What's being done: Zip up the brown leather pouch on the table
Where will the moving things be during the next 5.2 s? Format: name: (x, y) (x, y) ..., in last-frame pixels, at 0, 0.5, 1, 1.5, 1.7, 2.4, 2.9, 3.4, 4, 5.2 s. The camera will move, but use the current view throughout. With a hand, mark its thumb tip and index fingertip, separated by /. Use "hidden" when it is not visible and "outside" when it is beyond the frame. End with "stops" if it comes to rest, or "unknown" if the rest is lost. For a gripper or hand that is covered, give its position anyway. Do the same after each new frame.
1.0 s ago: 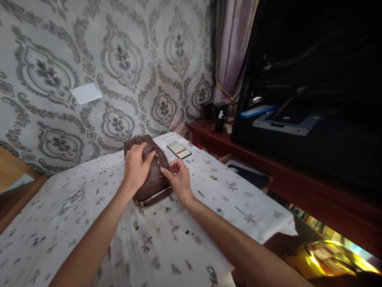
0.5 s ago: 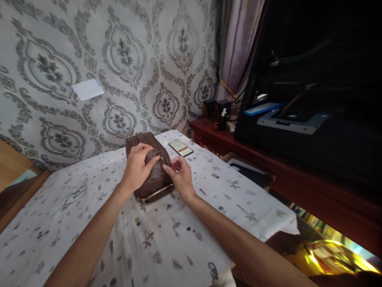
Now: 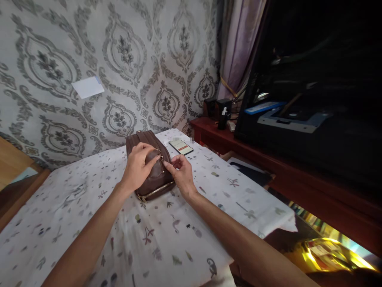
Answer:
left hand: (157, 153)/(157, 154) (159, 158)/(159, 160) (156, 161)/(162, 160) (155, 164)/(163, 162) (154, 165)/(163, 162) (153, 177)/(157, 175) (153, 175)/(157, 171) (139, 171)/(144, 166) (140, 177)/(146, 174) (137, 163)/(136, 170)
right hand: (165, 161)/(172, 163) (164, 160)/(173, 163) (164, 161)/(173, 163) (165, 161)/(173, 163) (165, 160)/(173, 163) (165, 170)/(155, 161) (165, 168)/(155, 164) (163, 170)/(156, 168) (162, 171)/(155, 170) (152, 183)/(145, 177)

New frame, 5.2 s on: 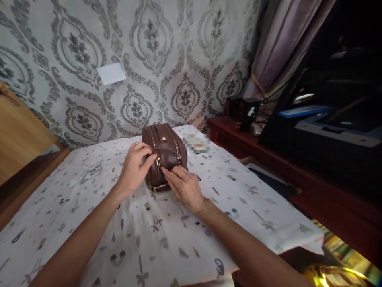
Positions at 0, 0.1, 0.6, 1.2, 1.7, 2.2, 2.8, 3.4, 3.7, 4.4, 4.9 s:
left hand: (154, 153)/(152, 160) (154, 153)/(153, 161) (156, 157)/(155, 166) (156, 168)/(160, 171) (175, 163)/(183, 154) (179, 159)/(181, 159) (176, 167)/(186, 168) (163, 170)/(162, 164) (156, 170)/(161, 167) (157, 175)/(162, 176) (159, 180)/(167, 168)
right hand: (167, 176)/(160, 169) (167, 176)/(159, 168) (167, 176)/(158, 168) (168, 176)/(159, 170) (180, 167)/(182, 176) (183, 156)/(186, 164) (183, 155)/(187, 164) (180, 156)/(187, 164) (176, 162)/(181, 163) (167, 177)/(159, 168) (168, 176)/(172, 187)

